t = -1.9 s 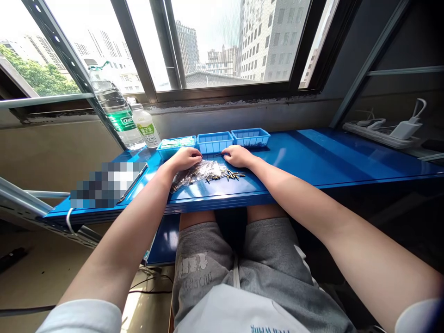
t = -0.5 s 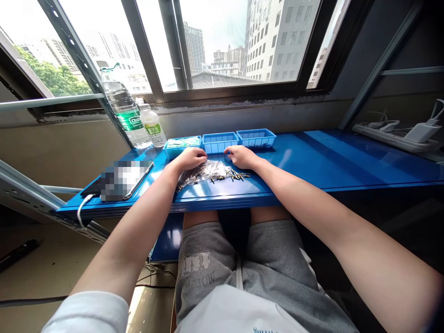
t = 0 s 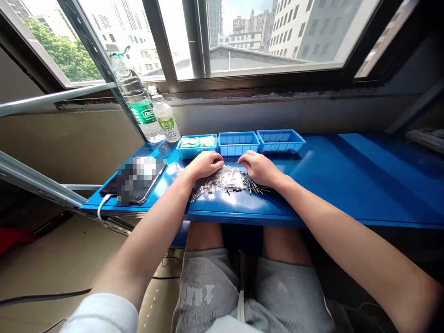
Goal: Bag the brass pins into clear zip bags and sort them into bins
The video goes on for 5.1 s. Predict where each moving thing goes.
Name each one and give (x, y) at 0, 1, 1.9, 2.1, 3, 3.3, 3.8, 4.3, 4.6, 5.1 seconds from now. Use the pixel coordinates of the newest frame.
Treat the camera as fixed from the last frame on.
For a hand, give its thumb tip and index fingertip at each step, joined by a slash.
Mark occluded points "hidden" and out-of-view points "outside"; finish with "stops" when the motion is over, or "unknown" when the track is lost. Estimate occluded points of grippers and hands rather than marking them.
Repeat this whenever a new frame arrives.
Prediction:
brass pin: hidden hidden (238, 166) (238, 161) (238, 161) (237, 162) (238, 163) (270, 137) (293, 136) (295, 140)
left hand: (223, 162)/(224, 165) (228, 162)/(225, 162) (233, 163)/(234, 164) (236, 162)/(237, 162) (237, 163)/(230, 167) (232, 162)/(233, 166) (235, 164)/(231, 168) (231, 159)/(230, 163) stops
right hand: (242, 161)/(237, 164) (244, 166)/(244, 168) (243, 164)/(243, 167) (242, 162)/(242, 164) (242, 162)/(241, 163) (242, 162)/(241, 164) (243, 163)/(243, 165) (274, 138)/(274, 139) (297, 133)/(300, 136) (301, 135)/(301, 138)

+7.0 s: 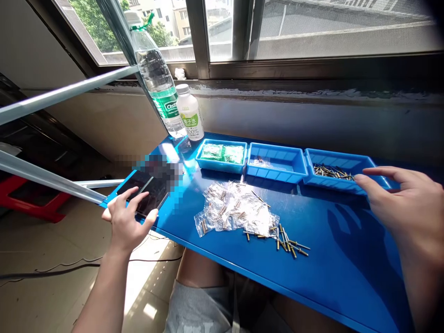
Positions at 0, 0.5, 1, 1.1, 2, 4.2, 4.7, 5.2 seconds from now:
black smartphone in a clear case: (154, 192) (154, 192) (154, 192) (154, 192) (158, 189) (158, 220) outside (258, 315)
left hand: (153, 207)/(148, 194) (154, 209)/(150, 197) (173, 200)/(168, 182) (171, 198)/(164, 178) (157, 197)/(143, 178) (175, 205)/(148, 195) outside (271, 317)/(252, 286)
right hand: (358, 177)/(363, 172) (354, 177)/(361, 172) (357, 177)/(361, 174) (357, 177)/(361, 173) (356, 177)/(360, 173) (344, 176)/(346, 171) (353, 172)/(354, 165) (358, 172)/(360, 164)

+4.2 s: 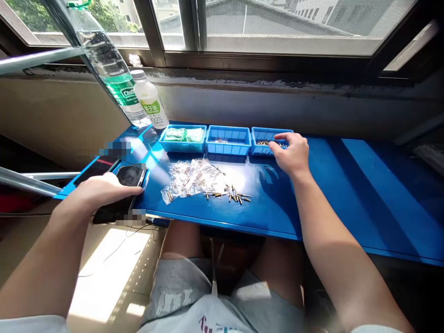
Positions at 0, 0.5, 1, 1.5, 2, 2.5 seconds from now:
black smartphone in a clear case: (121, 191) (196, 288) (226, 261) (216, 266) (217, 273) (216, 275)
left hand: (142, 187)/(112, 183) (203, 317)/(201, 281) (239, 266)/(225, 250) (225, 275)/(213, 261) (219, 277)/(216, 270) (218, 290)/(214, 287)
right hand: (272, 142)/(273, 139) (276, 138)/(277, 134) (278, 138)/(280, 132) (275, 139)/(277, 133) stops

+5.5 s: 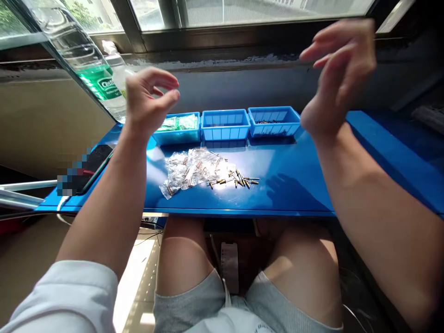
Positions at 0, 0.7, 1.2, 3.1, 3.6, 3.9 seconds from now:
left hand: (171, 86)/(173, 85) (204, 138)/(201, 128) (203, 139)/(199, 124) (255, 274)/(268, 272) (221, 157)/(221, 161) (204, 124)/(205, 126)
right hand: (336, 43)/(310, 41) (252, 133)/(252, 124) (252, 132)/(252, 124) (254, 131)/(252, 122) (256, 127)/(254, 120) (254, 131)/(254, 124)

